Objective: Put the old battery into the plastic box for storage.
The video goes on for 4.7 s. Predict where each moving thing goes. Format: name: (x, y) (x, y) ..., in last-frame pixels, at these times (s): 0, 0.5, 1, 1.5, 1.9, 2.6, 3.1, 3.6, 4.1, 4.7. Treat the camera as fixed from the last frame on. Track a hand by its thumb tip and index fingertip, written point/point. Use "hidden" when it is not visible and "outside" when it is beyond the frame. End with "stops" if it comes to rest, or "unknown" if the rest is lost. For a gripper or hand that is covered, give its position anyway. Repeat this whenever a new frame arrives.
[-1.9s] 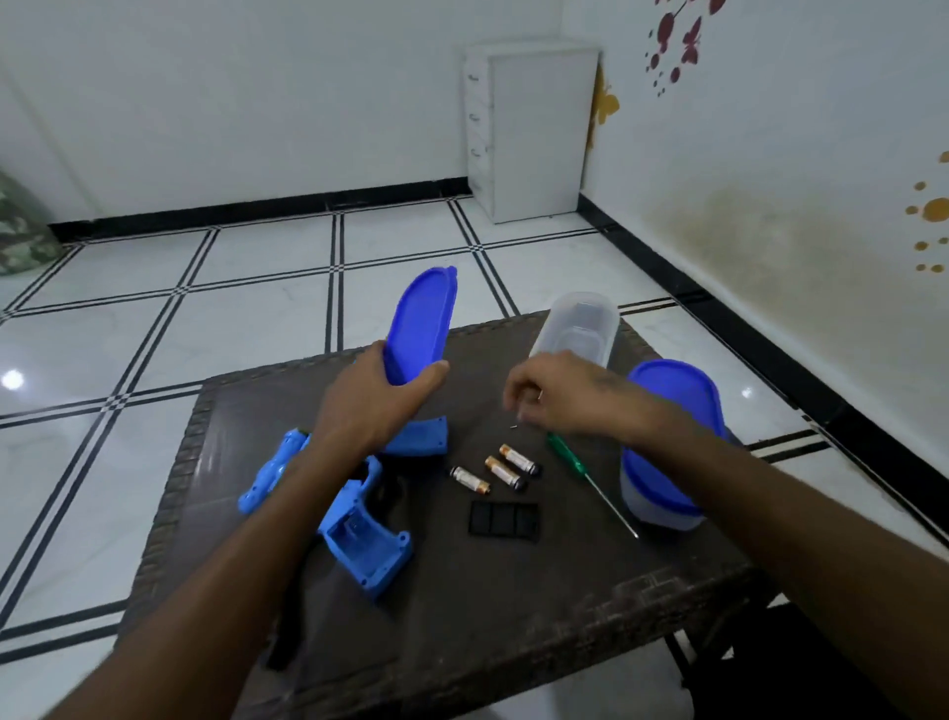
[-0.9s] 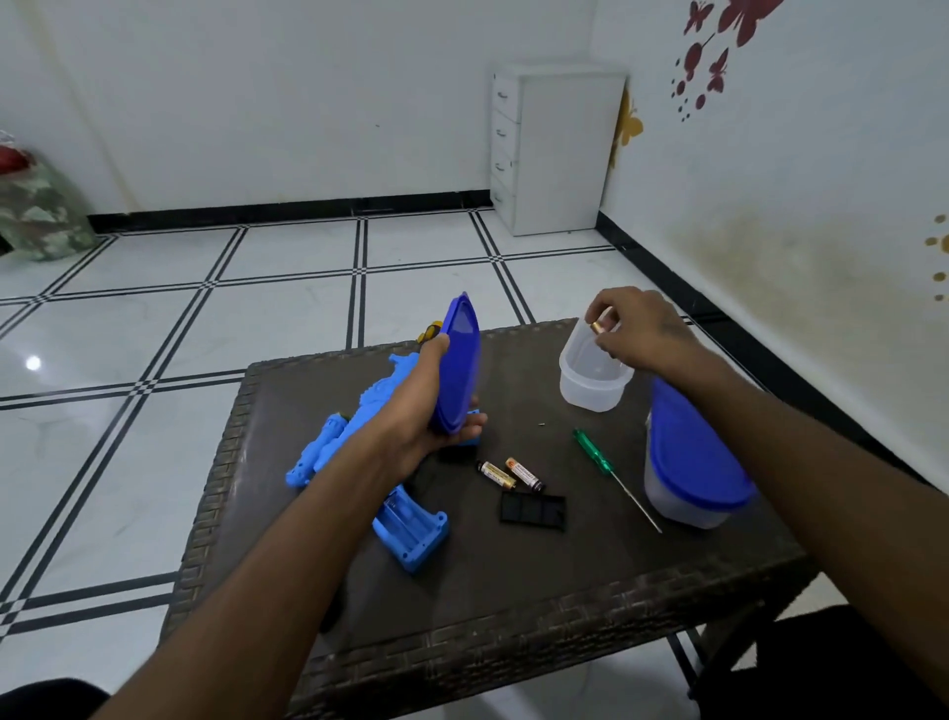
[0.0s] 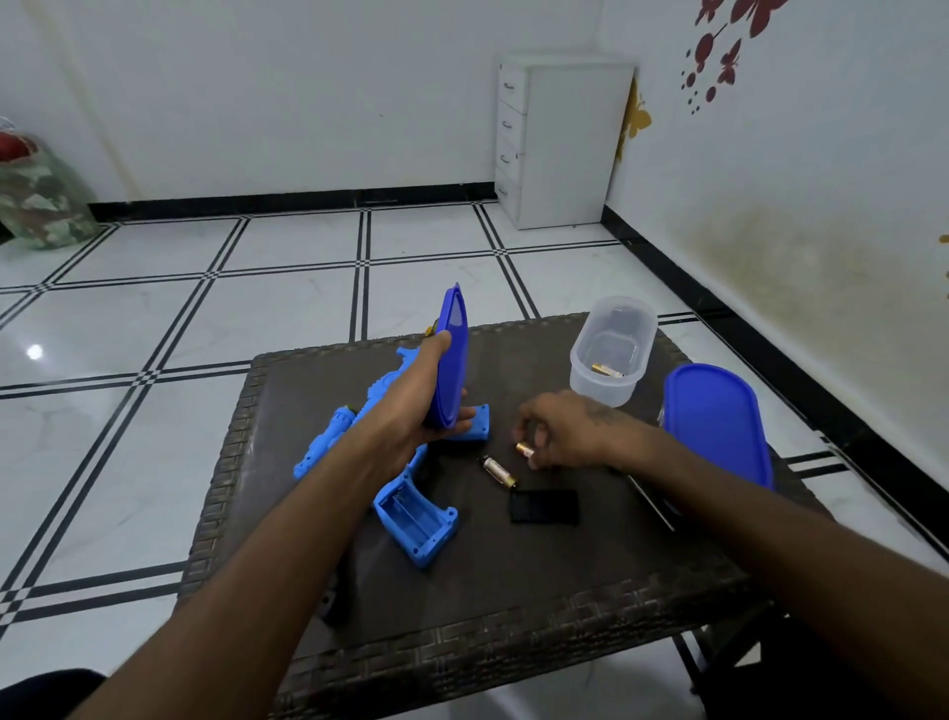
small blue oval lid: (451, 356) (460, 355) (448, 350) (456, 347) (532, 313) (623, 332) stops
small clear plastic box: (612, 352) (612, 352) (612, 352) (612, 352) (612, 352) hidden hidden hidden (631, 381) (628, 386)
white and orange battery: (526, 450) (608, 334) hidden hidden hidden hidden hidden hidden hidden hidden
white and orange battery: (500, 472) (500, 472) (500, 472) (572, 348) (621, 357) hidden hidden hidden hidden hidden
left hand: (446, 337)/(453, 365) (456, 334)/(460, 365) (440, 326)/(445, 357) (454, 327)/(456, 355) (547, 326)/(523, 350) (647, 363)/(601, 319) (656, 364)/(608, 327) (646, 366)/(605, 330) (649, 369)/(604, 345) (646, 369)/(602, 349)
right hand: (530, 467)/(518, 444) (614, 345)/(601, 330) (485, 435)/(501, 429) (561, 353)/(568, 352) (620, 324)/(623, 323) (642, 300)/(632, 291) (633, 300)/(628, 297) (633, 304)/(631, 302) (642, 341)/(636, 317) (638, 334)/(614, 308)

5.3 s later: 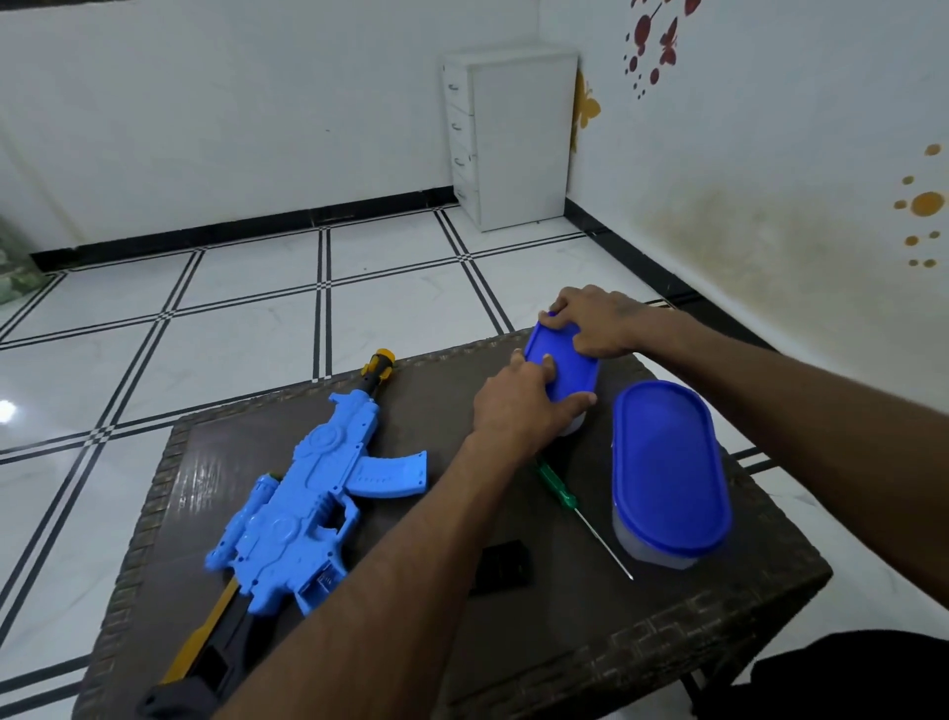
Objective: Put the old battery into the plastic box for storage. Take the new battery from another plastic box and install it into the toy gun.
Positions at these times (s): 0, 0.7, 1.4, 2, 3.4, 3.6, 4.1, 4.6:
small blue oval lid: (562, 361) (569, 347) stops
small clear plastic box: (571, 420) (565, 393) stops
large clear plastic box: (654, 542) (654, 542) (654, 542) (654, 542) (654, 542) (654, 542) (660, 555) (684, 569)
left hand: (590, 393)/(550, 365) (567, 373)/(548, 373) (570, 498)/(581, 480) (542, 528)/(562, 496) (649, 515)/(638, 491) (649, 516)/(634, 491) (636, 502)/(629, 482) (742, 499)/(654, 444)
right hand: (579, 337)/(540, 317) (611, 337)/(603, 307) (594, 449)/(632, 379) (597, 470)/(645, 410) (646, 418)/(689, 412) (645, 415)/(685, 401) (663, 386)/(704, 408) (654, 369)/(658, 404)

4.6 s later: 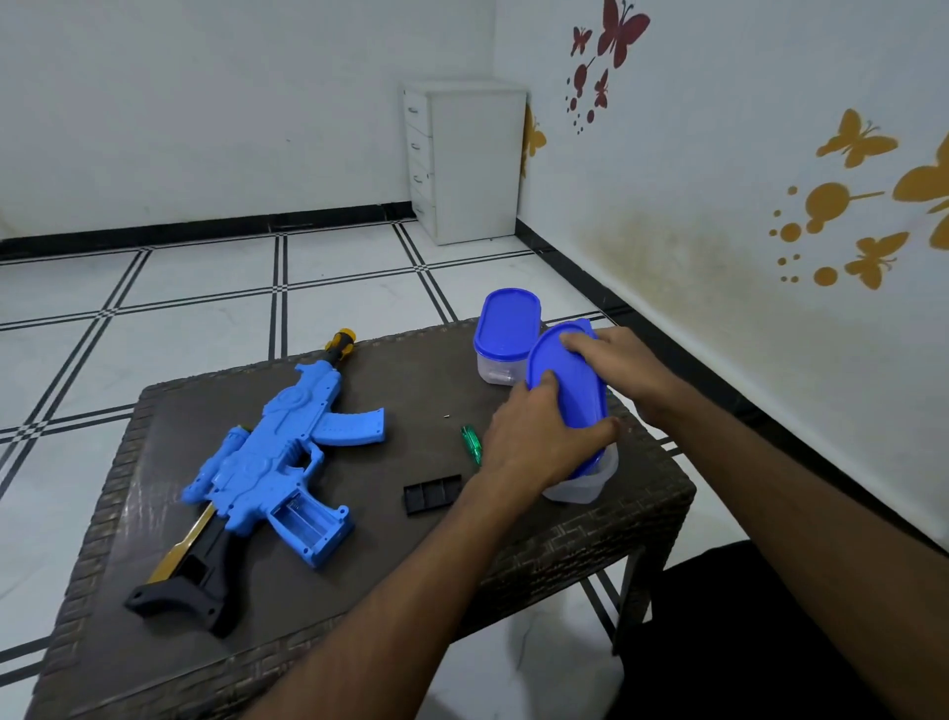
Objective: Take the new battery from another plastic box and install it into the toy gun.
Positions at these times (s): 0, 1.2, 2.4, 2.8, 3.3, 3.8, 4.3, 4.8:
large blue oval lid: (566, 389) (576, 488) stops
large clear plastic box: (581, 474) (577, 428) (569, 433) stops
red battery: hidden (590, 416) hidden (389, 451) (318, 516) (317, 513) (316, 509) (325, 516)
left hand: (618, 414)/(563, 386) (520, 371)/(562, 423) (340, 418)/(350, 400) (306, 469)/(279, 433) (294, 485)/(277, 434) (302, 487)/(281, 434) (301, 488)/(280, 434) (329, 483)/(289, 435)
right hand: (565, 331)/(569, 360) (592, 401)/(589, 400) (555, 396)/(559, 382) (396, 466)/(393, 448) (325, 511)/(329, 508) (318, 532)/(330, 509) (319, 525)/(317, 487) (439, 449)/(438, 428)

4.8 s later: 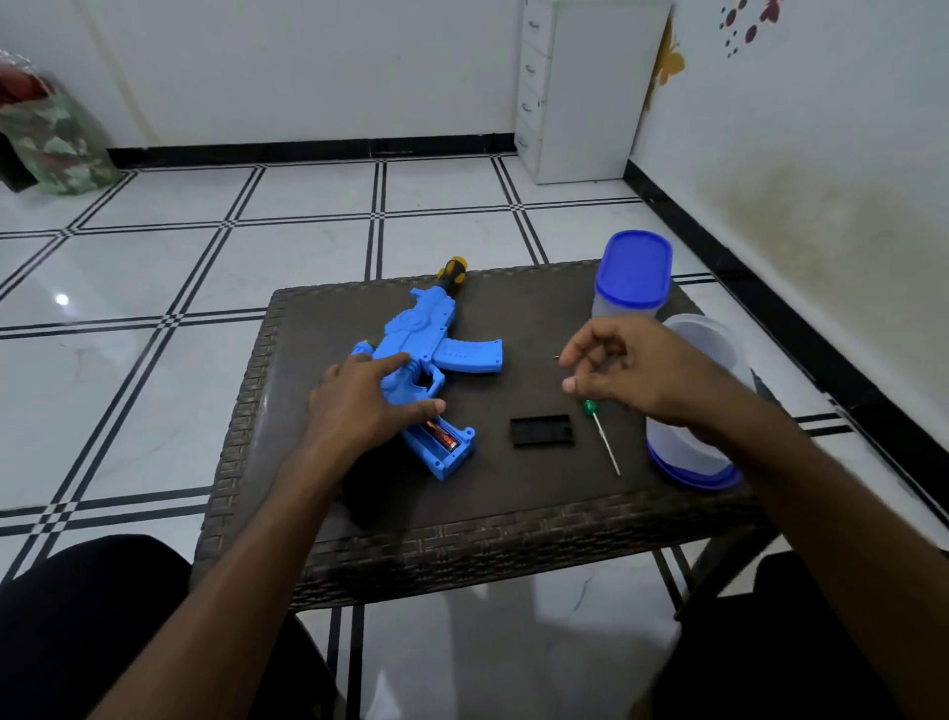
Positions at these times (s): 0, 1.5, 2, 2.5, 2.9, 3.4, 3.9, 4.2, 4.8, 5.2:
white battery: hidden hidden (690, 397) (530, 380) (456, 405) (433, 411) (437, 415) (431, 421) (428, 422) (435, 427)
left hand: (444, 404)/(406, 353) (658, 413)/(657, 414) (648, 414)/(650, 408) (429, 367)/(435, 347) (399, 411)/(376, 363) stops
right hand: (565, 388)/(565, 367) (695, 435)/(685, 391) (675, 413)/(674, 387) (517, 384)/(516, 356) (447, 397)/(447, 380) (428, 414)/(429, 384) (431, 419)/(429, 394) (426, 418)/(425, 398) stops

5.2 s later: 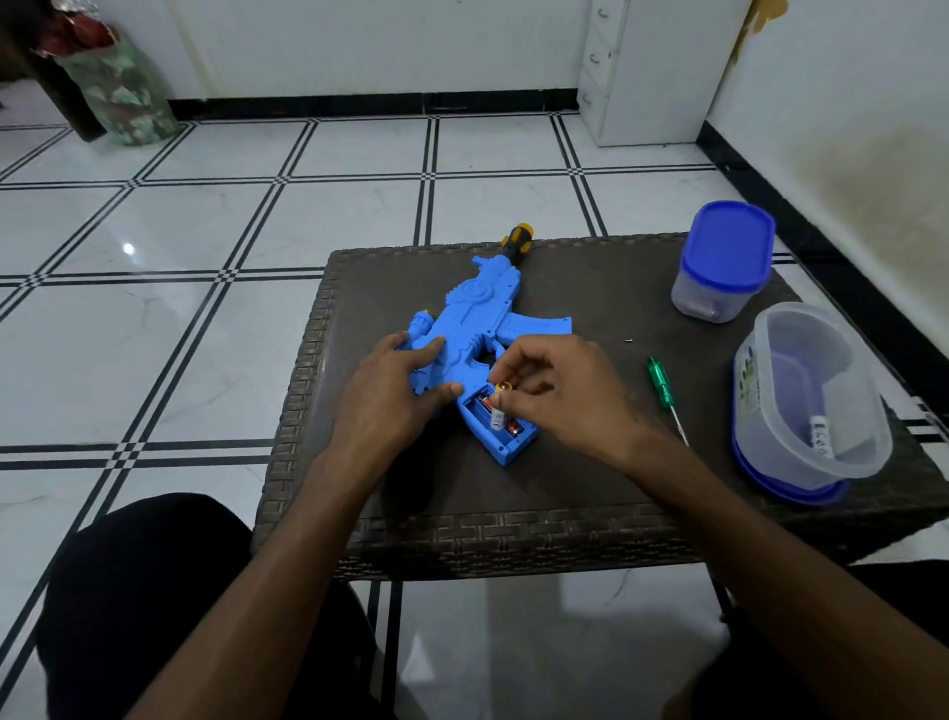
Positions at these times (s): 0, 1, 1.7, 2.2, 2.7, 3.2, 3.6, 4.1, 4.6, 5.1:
white battery: (820, 435) (820, 435) (820, 435) (820, 435) (820, 435) (820, 435) (820, 435) (840, 449) (815, 428) (777, 332)
left hand: (460, 384)/(437, 332) (459, 384)/(436, 331) (458, 383)/(437, 330) (459, 383)/(438, 333) (460, 384)/(441, 334) (459, 380)/(439, 332) (722, 390)/(711, 390) (788, 404)/(780, 408) (792, 404)/(790, 412) (654, 365)/(660, 357)
right hand: (493, 398)/(497, 384) (491, 430)/(483, 410) (494, 433)/(486, 406) (489, 420)/(495, 385) (471, 403)/(495, 373) (571, 363)/(589, 358) (801, 411)/(815, 398) (813, 442)/(816, 376) (788, 383)/(802, 374) (788, 295)/(790, 286)

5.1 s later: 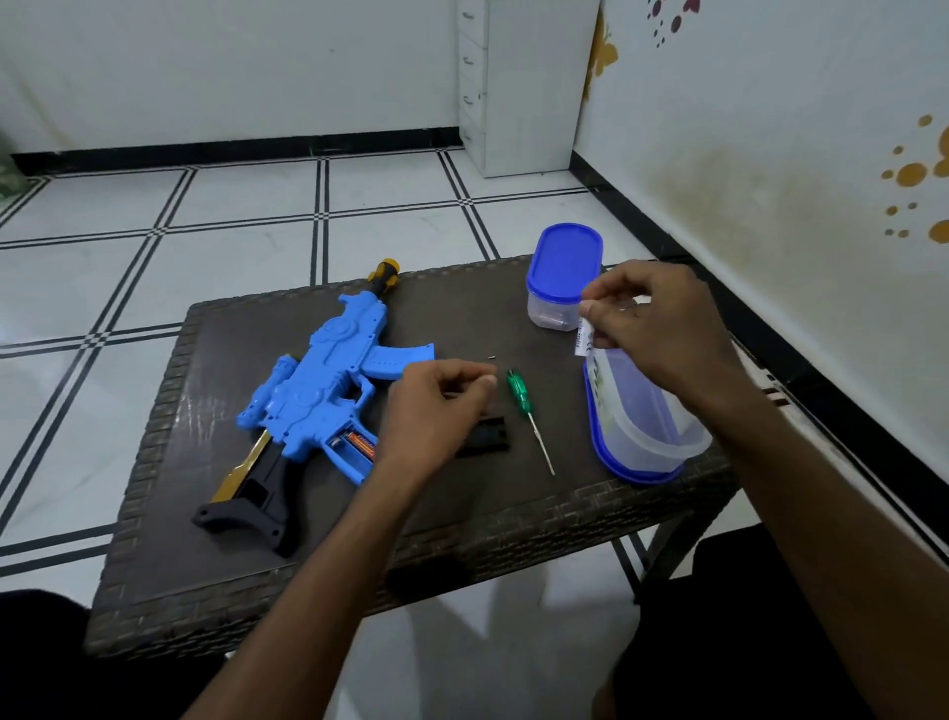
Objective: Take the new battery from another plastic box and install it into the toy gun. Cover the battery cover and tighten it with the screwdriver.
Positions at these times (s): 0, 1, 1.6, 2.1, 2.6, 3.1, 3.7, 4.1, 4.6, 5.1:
white battery: (584, 336) (356, 464) (358, 459) (352, 457) (350, 452) (341, 446) (344, 442) (356, 465) (349, 459) (360, 457)
black battery cover: (483, 436) (483, 436) (483, 436) (483, 436) (483, 436) (483, 436) (483, 436) (483, 436) (483, 436) (461, 438)
left hand: (491, 379)/(497, 371) (314, 430)/(300, 380) (314, 432)/(299, 379) (312, 432)/(300, 379) (311, 429)/(301, 379) stops
right hand: (585, 303)/(588, 295) (330, 444)/(325, 441) (350, 460)/(336, 448) (364, 477)/(332, 443) (353, 461)/(339, 445) (340, 453)/(343, 437) (332, 446)/(328, 428) (326, 443)/(320, 443) (347, 453)/(328, 453) (465, 448)/(447, 413)

